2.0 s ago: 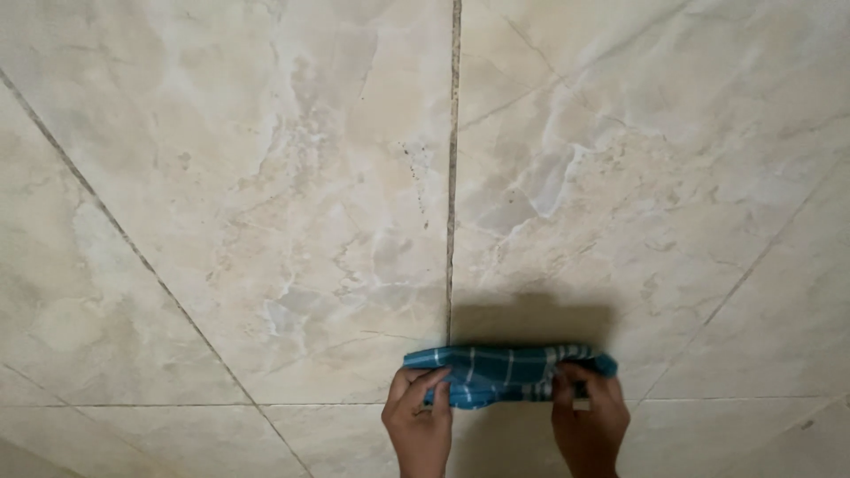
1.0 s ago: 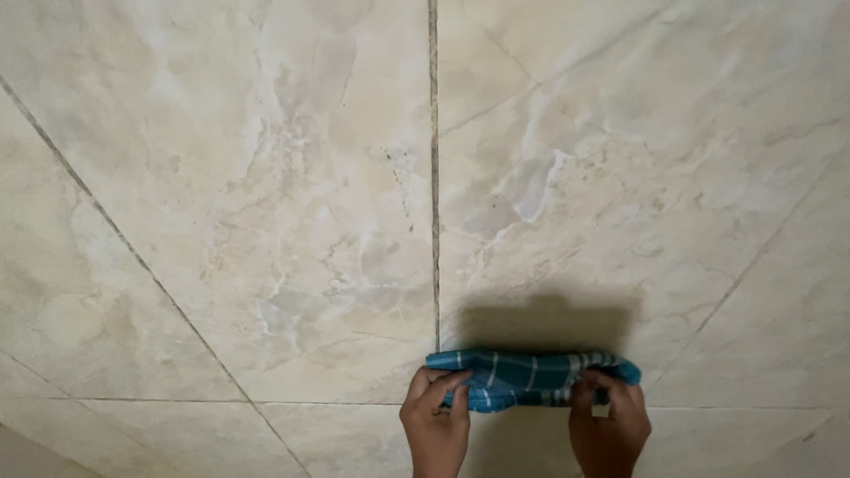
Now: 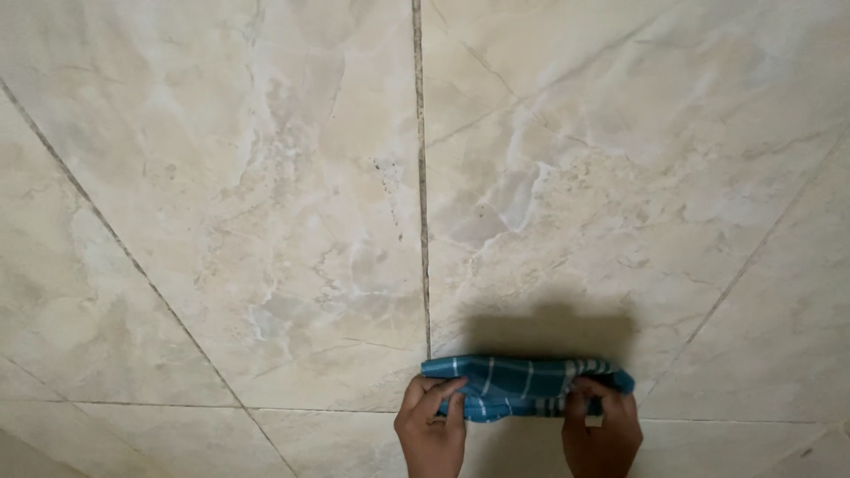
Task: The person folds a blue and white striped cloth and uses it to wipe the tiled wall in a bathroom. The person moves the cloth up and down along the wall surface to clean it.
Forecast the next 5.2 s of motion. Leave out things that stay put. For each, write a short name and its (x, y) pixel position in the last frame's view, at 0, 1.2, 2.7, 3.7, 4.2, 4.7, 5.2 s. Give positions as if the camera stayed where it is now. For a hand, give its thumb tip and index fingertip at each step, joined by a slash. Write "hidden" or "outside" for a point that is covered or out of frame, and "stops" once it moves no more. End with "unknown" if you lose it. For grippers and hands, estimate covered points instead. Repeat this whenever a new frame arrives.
blue and white striped cloth: (526, 385) (496, 382) (527, 377) (575, 384) (561, 397) (555, 403) (527, 408)
left hand: (457, 397)/(461, 378) (426, 394)/(430, 375) (464, 395)/(463, 380) (505, 399)/(507, 380) (496, 414)/(498, 395) (492, 420)/(494, 400) (475, 432)/(475, 414)
right hand: (579, 394)/(582, 382) (549, 386)/(551, 374) (592, 371)/(593, 360) (622, 391)/(632, 375) (595, 408)/(611, 390) (600, 404)/(608, 389) (581, 406)/(581, 394)

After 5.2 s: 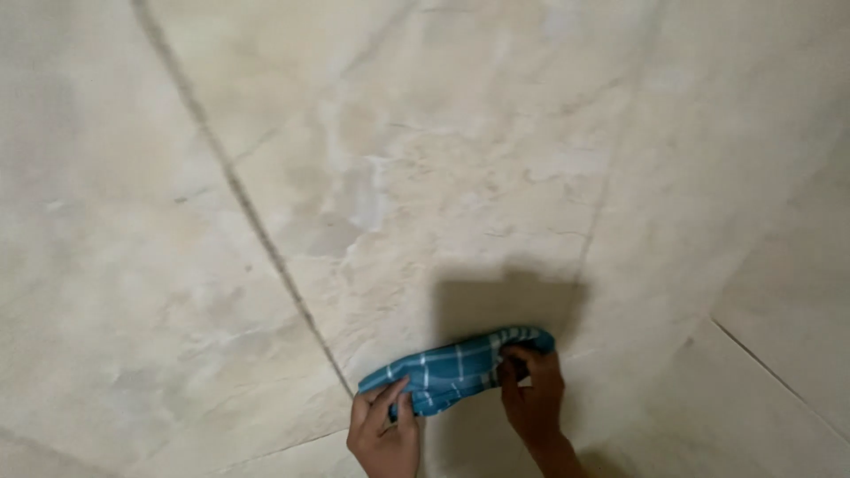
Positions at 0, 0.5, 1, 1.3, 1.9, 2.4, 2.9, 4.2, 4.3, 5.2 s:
blue and white striped cloth: (457, 368) (466, 382) (491, 388) (518, 364) (539, 382) (544, 383) (530, 394) (531, 412) (534, 411) (559, 385)
left hand: (406, 394)/(404, 376) (409, 409)/(407, 392) (430, 409)/(431, 391) (452, 388)/(453, 366) (476, 407)/(480, 384) (479, 410)/(483, 387) (466, 421)/(468, 401) (469, 436)/(471, 415) (472, 433)/(474, 412) (501, 416)/(503, 395)
right hand: (510, 362)/(509, 350) (517, 371)/(518, 359) (544, 382)/(544, 370) (566, 355)/(571, 343) (578, 378)/(583, 364) (581, 381)/(588, 371) (577, 387)/(579, 376) (571, 407)/(577, 400) (575, 405)/(580, 398) (589, 393)/(605, 366)

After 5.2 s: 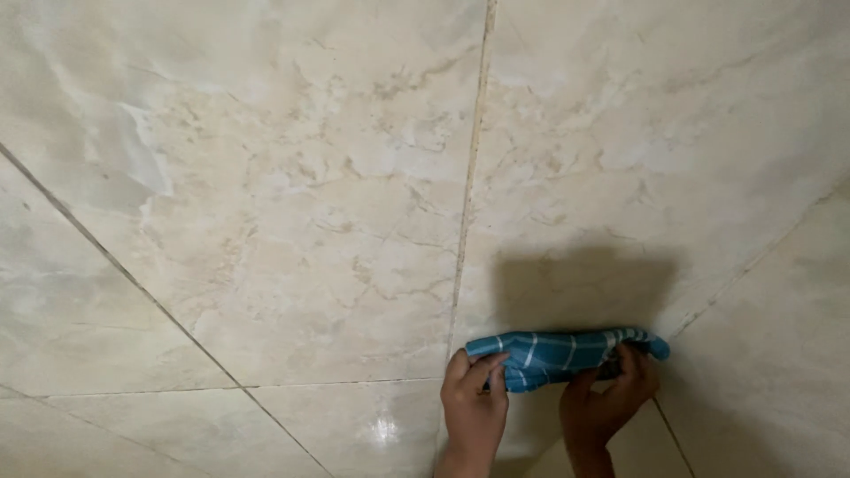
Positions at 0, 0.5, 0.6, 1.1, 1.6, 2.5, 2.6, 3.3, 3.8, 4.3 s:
blue and white striped cloth: (567, 356) (573, 357) (576, 359) (582, 359) (544, 357) (507, 359) (508, 357) (493, 356) (481, 357) (473, 359)
left hand: (499, 371)/(505, 353) (510, 370)/(515, 356) (511, 369)/(516, 355) (519, 369)/(527, 354) (482, 368)/(487, 353) (451, 363)/(456, 347) (450, 361)/(455, 345) (436, 359)/(440, 344) (427, 362)/(429, 346) (418, 362)/(419, 347)
right hand: (598, 371)/(622, 348) (591, 375)/(629, 342) (599, 376)/(633, 344) (594, 379)/(641, 352) (578, 366)/(594, 352) (547, 364)/(552, 355) (549, 363)/(552, 355) (534, 361)/(538, 353) (522, 358)/(524, 351) (515, 361)/(519, 354)

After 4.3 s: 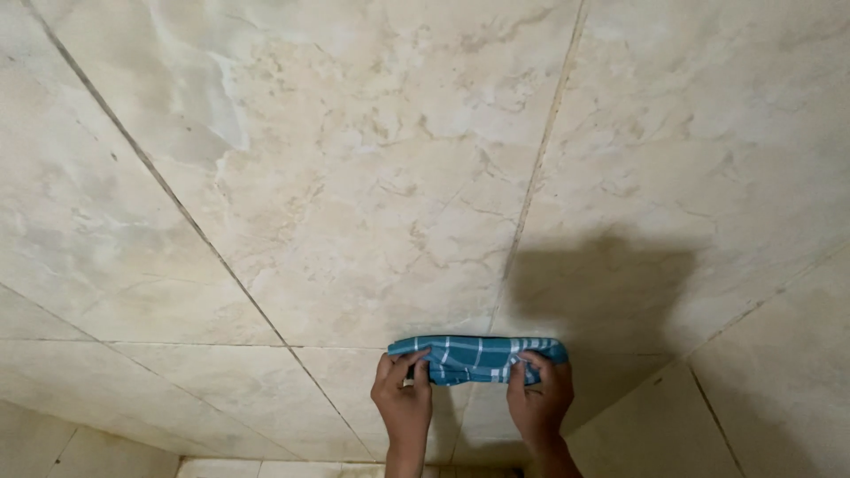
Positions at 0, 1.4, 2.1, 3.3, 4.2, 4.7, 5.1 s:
blue and white striped cloth: (478, 360) (453, 365) (452, 360) (443, 332) (428, 330) (436, 319) (420, 313)
left hand: (422, 362)/(424, 347) (396, 376)/(399, 360) (395, 369)/(400, 354) (383, 332)/(388, 319) (372, 331)/(377, 317) (377, 322)/(381, 308) (366, 319)/(369, 304)
right hand: (519, 363)/(524, 355) (497, 364)/(500, 358) (495, 358)/(497, 356) (489, 339)/(493, 330) (476, 341)/(476, 331) (488, 331)/(489, 321) (467, 323)/(468, 312)

